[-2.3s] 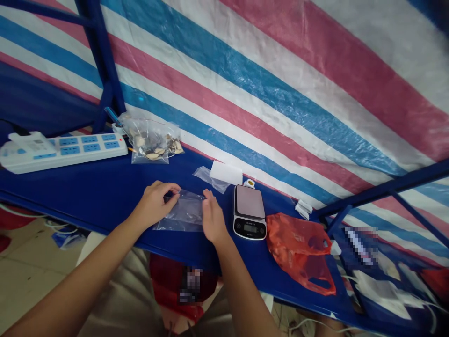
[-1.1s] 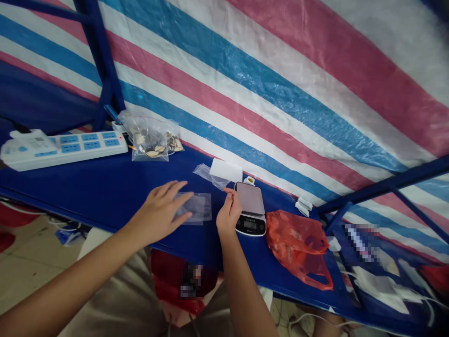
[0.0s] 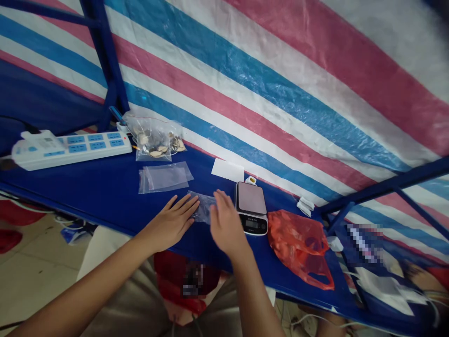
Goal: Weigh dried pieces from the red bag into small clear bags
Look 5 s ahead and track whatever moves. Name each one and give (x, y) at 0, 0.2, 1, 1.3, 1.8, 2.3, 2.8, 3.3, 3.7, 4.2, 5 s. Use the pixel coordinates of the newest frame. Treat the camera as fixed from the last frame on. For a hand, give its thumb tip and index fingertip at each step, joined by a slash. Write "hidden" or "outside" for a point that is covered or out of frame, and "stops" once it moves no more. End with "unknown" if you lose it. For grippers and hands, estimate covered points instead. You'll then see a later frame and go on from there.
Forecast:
empty clear zip bags: (165, 177) (165, 177) (165, 177) (165, 177) (165, 177) (180, 177) (189, 191) (205, 202) (202, 203) (202, 202) (205, 198)
small empty clear zip bag: (202, 207) (211, 209) (191, 211) (191, 211) (182, 178) (180, 174) (185, 190) (198, 201) (196, 201) (198, 201) (201, 198)
left hand: (192, 220)/(201, 205) (189, 221)/(200, 207) (178, 225)/(180, 206) (177, 208)/(168, 194) (168, 173)/(160, 163) (168, 174)/(143, 156) (173, 181)/(168, 177) (189, 194)/(183, 187) (188, 200)/(188, 181) (183, 203)/(187, 188) (186, 193)/(183, 187)
right hand: (207, 210)/(206, 195) (179, 211)/(192, 193) (206, 209)/(216, 195) (222, 203)/(223, 194) (224, 202)/(228, 193) (222, 201)/(226, 192) (218, 203)/(225, 192) (207, 207)/(212, 197) (206, 210)/(212, 195) (211, 212)/(215, 197) (216, 203)/(216, 200)

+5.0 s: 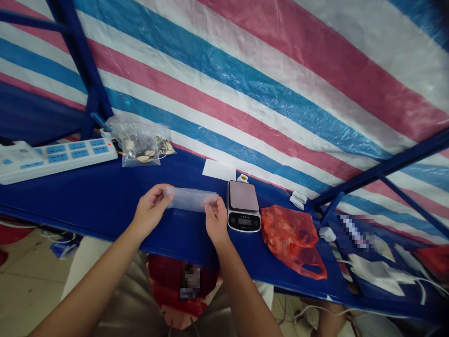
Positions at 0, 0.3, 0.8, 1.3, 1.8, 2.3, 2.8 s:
empty clear zip bags: (191, 199) (190, 199) (190, 197) (205, 171) (210, 167) (203, 164) (200, 163)
small empty clear zip bag: (191, 199) (190, 199) (190, 197) (204, 171) (210, 167) hidden hidden
left hand: (175, 196)/(172, 190) (175, 196)/(164, 187) (175, 193)/(174, 187) (194, 167)/(193, 162) (197, 161)/(199, 156) (198, 157)/(198, 150) (157, 141)/(148, 124)
right hand: (207, 203)/(206, 201) (210, 201)/(211, 198) (210, 200)/(215, 196) (213, 201)/(217, 196) (211, 201)/(211, 198) stops

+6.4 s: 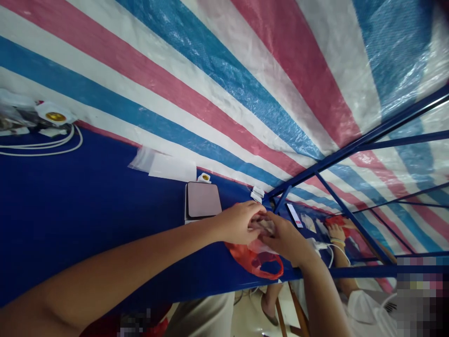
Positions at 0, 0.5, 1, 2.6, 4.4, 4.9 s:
clear zip bag for dried pieces: (262, 229) (261, 232) (261, 228) (271, 272) (79, 251) (184, 157)
clear zip bag for dried pieces: (262, 229) (261, 232) (261, 229) (276, 249) (123, 180) (123, 180)
red plastic bag: (253, 255) (249, 250) (250, 250) (252, 239) stops
left hand: (260, 231)/(267, 216) (255, 217)/(258, 217) (256, 216)/(258, 217) unknown
right hand: (263, 235)/(256, 217) (265, 231)/(267, 211) (269, 225)/(266, 217) (320, 271)/(304, 255) (164, 280)/(160, 261) (218, 268)/(213, 263)

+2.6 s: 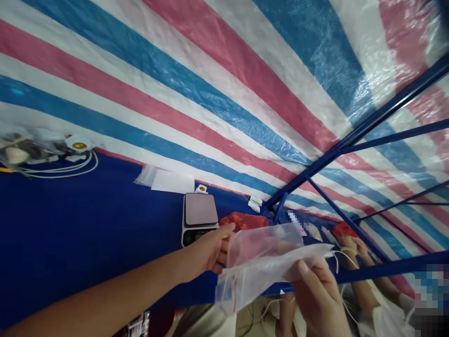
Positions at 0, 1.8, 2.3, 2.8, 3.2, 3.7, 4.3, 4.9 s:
clear zip bag for dried pieces: (263, 271) (92, 252) (180, 170) (170, 173) (168, 177) stops
clear zip bag for dried pieces: (261, 245) (130, 193) (130, 193) (130, 193) (126, 194) (111, 225) (114, 250) (124, 248)
right hand: (298, 259)/(287, 248) (162, 281)/(159, 263) (214, 273)/(210, 269) (214, 274)/(210, 269) (213, 274)/(209, 269) (213, 274)/(211, 268) (98, 266)/(121, 231) (141, 282)/(151, 253)

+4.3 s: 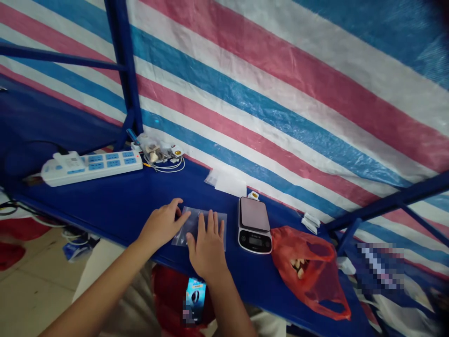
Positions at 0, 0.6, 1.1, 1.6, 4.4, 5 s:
clear zip bag for dried pieces: (198, 227) (202, 228) (200, 250) (220, 193) (226, 172) hidden
small clear zip bag for dried pieces: (154, 149) (154, 149) (154, 149) (154, 149) (182, 171) (261, 234)
left hand: (187, 212)/(183, 204) (187, 219)/(177, 224) (186, 225)/(179, 225) (213, 172)/(205, 173) (204, 167)/(203, 167) (368, 279)/(368, 265)
right hand: (189, 235)/(200, 215) (212, 258)/(218, 238) (245, 278)/(242, 265) (276, 275)/(271, 273) unknown

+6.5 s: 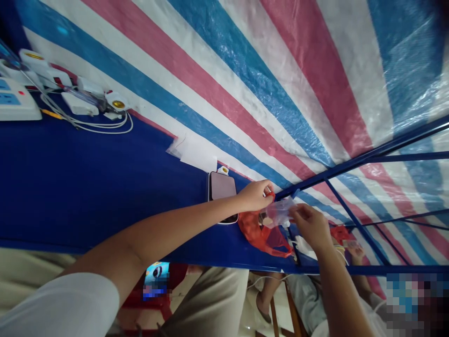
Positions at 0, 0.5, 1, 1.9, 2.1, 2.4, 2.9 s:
small clear zip bag for dried pieces: (278, 213) (303, 230) (219, 220) (155, 213) (147, 214) (154, 214) (199, 160)
left hand: (273, 199)/(273, 194) (290, 219)/(284, 199) (210, 207)/(205, 200) (137, 201)/(140, 190) (136, 201)/(139, 192) (139, 200)/(136, 194) (195, 144)/(187, 143)
right hand: (289, 210)/(289, 210) (320, 232)/(320, 232) (257, 229)/(262, 218) (141, 224)/(158, 195) (145, 215)/(162, 192) (186, 229)/(190, 210) (226, 239)/(220, 236)

